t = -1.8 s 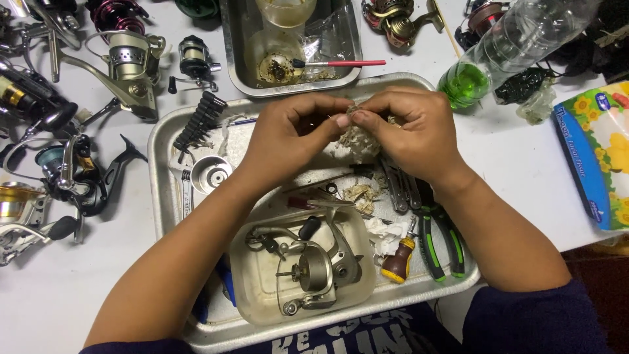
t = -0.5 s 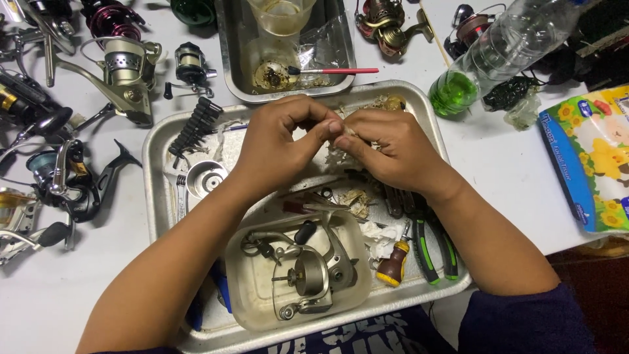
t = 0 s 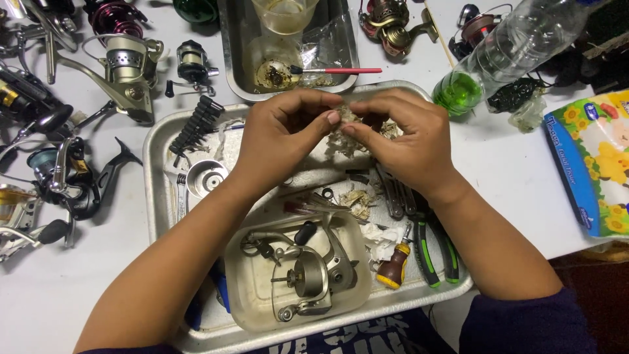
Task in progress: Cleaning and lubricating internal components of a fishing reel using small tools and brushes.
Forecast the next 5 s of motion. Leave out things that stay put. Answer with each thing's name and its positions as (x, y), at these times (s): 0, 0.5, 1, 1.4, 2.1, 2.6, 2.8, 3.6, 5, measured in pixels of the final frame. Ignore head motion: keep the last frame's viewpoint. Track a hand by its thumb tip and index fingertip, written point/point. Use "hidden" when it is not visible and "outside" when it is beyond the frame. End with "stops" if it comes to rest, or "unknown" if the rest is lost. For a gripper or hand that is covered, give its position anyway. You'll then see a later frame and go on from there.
crumpled dirty tissue: (346, 136) (342, 134) (337, 134) (336, 141) (338, 130) (336, 129) (341, 132) (363, 134) (362, 122)
thin wire retaining clip: hidden hidden hidden hidden hidden hidden hidden (324, 100) (251, 183)
left hand: (337, 115)/(340, 99) (334, 118)/(337, 96) (332, 119)/(336, 94) (334, 116)/(338, 97) (331, 121)/(334, 95) (329, 115)/(333, 103) (335, 119)/(338, 102) (317, 107)/(316, 90) (219, 209)/(224, 158)
right hand: (343, 123)/(349, 104) (351, 112)/(346, 103) (345, 112)/(342, 110) (347, 110)/(344, 108) (346, 115)/(345, 96) (351, 116)/(341, 111) (353, 116)/(345, 111) (373, 95)/(375, 116) (247, 155)/(243, 151)

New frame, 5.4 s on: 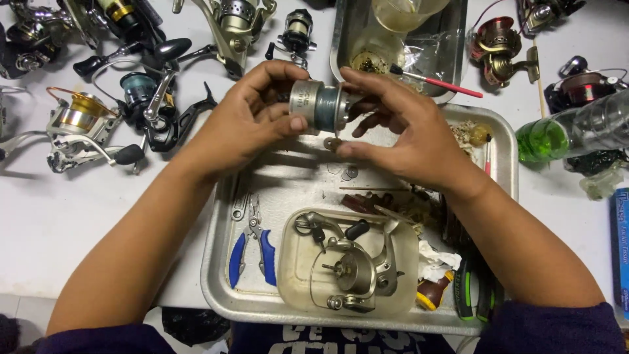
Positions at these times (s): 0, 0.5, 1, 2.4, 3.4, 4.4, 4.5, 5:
silver reel spool: (318, 106) (307, 127) (310, 150) (314, 166) (317, 166) (304, 139) (304, 139) (308, 144)
brown drag washer: (332, 144) (332, 144) hidden (317, 160) (316, 161) (306, 138) (305, 138) (309, 143)
left hand: (306, 127)/(304, 83) (309, 159)/(312, 104) (314, 185)/(316, 127) (317, 192)/(325, 141) (319, 190)/(325, 143) (313, 170)/(308, 119) (312, 169)/(306, 118) (314, 173)/(310, 121)
right hand: (342, 153)/(343, 76) (307, 147)/(302, 83) (336, 148)/(335, 135) (323, 162)/(319, 149) (323, 161)/(319, 152) (357, 133)/(355, 127) (353, 138)/(353, 131) (349, 154)/(350, 151)

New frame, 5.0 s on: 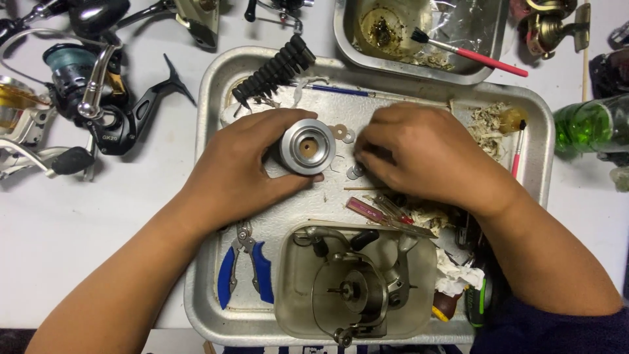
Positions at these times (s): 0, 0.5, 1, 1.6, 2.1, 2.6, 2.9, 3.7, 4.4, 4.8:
silver reel spool: (307, 147) (308, 149) (314, 159) (318, 165) (317, 163) (309, 147) (298, 129) (311, 150) (315, 159) (315, 160)
brown drag washer: (309, 148) (310, 150) (316, 160) (317, 169) hidden hidden hidden hidden hidden hidden
brown drag washer: (340, 131) (340, 131) (340, 131) (340, 131) (340, 131) (340, 131) (340, 132) (339, 136) (316, 158) (318, 161)
silver metal washer: (358, 170) (353, 170) (339, 147) (322, 162) (320, 164) (313, 145) (299, 128) (314, 149) hidden hidden
left hand: (315, 183)/(310, 118) (316, 186)/(313, 120) (322, 195)/(323, 133) (321, 197)/(328, 135) (323, 193)/(326, 133) (315, 183)/(314, 120) (312, 166)/(298, 99) (316, 184)/(316, 125) (320, 189)/(321, 133) (319, 191)/(320, 129)
right hand: (358, 156)/(358, 150) (358, 171)/(356, 172) (351, 148)/(346, 145) (375, 122)/(378, 131) (331, 169)/(330, 152) (373, 121)/(361, 114) (334, 144)/(333, 125) (349, 135)/(349, 135) (341, 154)/(330, 146) (325, 170)/(324, 154)

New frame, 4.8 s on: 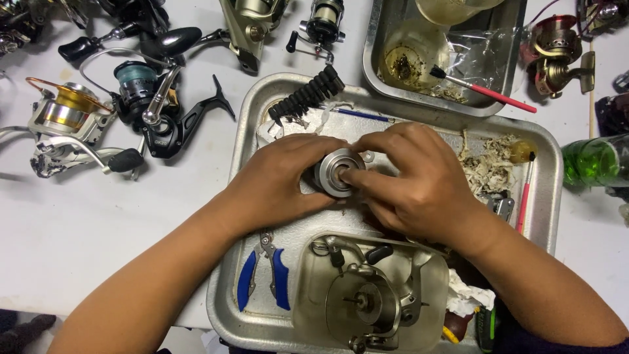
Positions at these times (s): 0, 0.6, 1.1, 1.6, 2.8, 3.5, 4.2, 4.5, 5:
silver reel spool: (340, 173) (337, 164) (341, 166) (381, 152) (374, 164) (374, 164) (377, 163) (374, 162) (377, 157)
brown drag washer: (343, 174) (338, 164) (342, 167) (382, 153) hidden hidden hidden hidden hidden
silver eared washer: (368, 156) (368, 156) (370, 160) (425, 135) hidden (387, 162) (383, 162) (384, 161) (381, 156)
left hand: (341, 202)/(346, 146) (339, 195)/(343, 138) (342, 200)/(349, 144) (379, 183)/(391, 128) (377, 189)/(389, 140) (375, 191)/(387, 138) (379, 190)/(388, 138) (373, 188)/(385, 134) (376, 186)/(385, 130)
right hand: (349, 182)/(350, 167) (371, 165)/(376, 148) (377, 165)/(372, 160) (433, 136)/(424, 125) (385, 165)/(387, 155) (396, 163)/(394, 150) (396, 170)/(396, 156) (398, 164)/(394, 154) (423, 152)/(407, 139)

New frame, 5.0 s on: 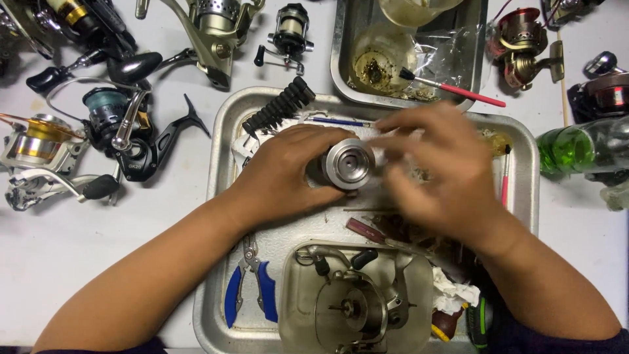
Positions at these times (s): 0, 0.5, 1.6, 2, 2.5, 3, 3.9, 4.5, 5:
silver reel spool: (347, 164) (317, 117) (337, 146) (343, 159) (344, 160) (343, 168) (345, 161) (334, 139) (335, 142)
brown drag washer: hidden (336, 165) (377, 142) (386, 130) (376, 141) (347, 166) (346, 161) (335, 138) (337, 142)
silver eared washer: (349, 163) (319, 116) (338, 145) (345, 159) (346, 160) hidden hidden hidden hidden
left hand: (350, 193)/(352, 137) (337, 147)/(312, 95) (343, 181)/(343, 119) (343, 192)/(348, 134) (347, 193)/(350, 135) (351, 193)/(355, 148) (347, 193)/(350, 134) (339, 171)/(335, 109) (340, 172)/(336, 112)
right hand: (388, 158)/(371, 145) (347, 170)/(349, 160) (379, 151)/(378, 139) (394, 132)/(386, 112) (381, 152)/(384, 147) (351, 173)/(354, 161) (388, 152)/(380, 147) (351, 199)/(358, 189) (357, 198)/(359, 189)

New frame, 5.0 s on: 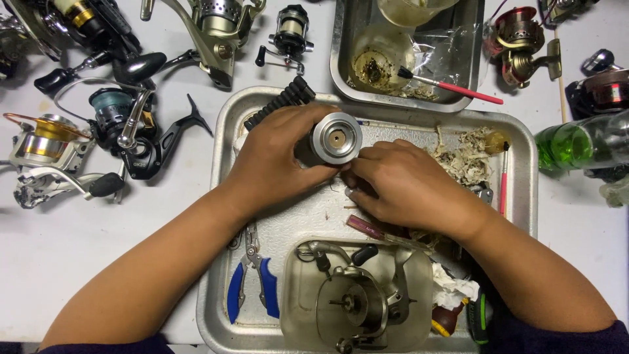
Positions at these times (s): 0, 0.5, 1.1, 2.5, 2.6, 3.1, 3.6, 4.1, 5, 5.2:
silver reel spool: (335, 139) (341, 152) (343, 154) (340, 149) (341, 148) (341, 153) stops
brown drag washer: (337, 139) (343, 152) hidden (342, 150) (343, 149) (342, 153) stops
thin wooden skewer: (383, 206) (383, 206) (383, 206) (383, 206) (437, 187) (397, 136) (397, 160) (397, 171) (385, 202) (387, 200)
left hand: (340, 169)/(336, 110) (352, 179)/(347, 124) (344, 170)/(347, 127) (338, 182)/(344, 123) (339, 178)/(345, 125) (348, 191)/(348, 126) (348, 187)/(346, 128) (348, 190)/(344, 127) (343, 183)/(346, 130) (345, 185)/(347, 129)
right hand: (358, 194)/(359, 186) (367, 167)/(354, 157) (360, 168)/(356, 158) (417, 206)/(415, 202) (435, 196)/(425, 178) (388, 140)/(390, 135) (364, 162)/(364, 158) (363, 171)/(366, 166) (356, 178)/(350, 173) (354, 177)/(358, 176)

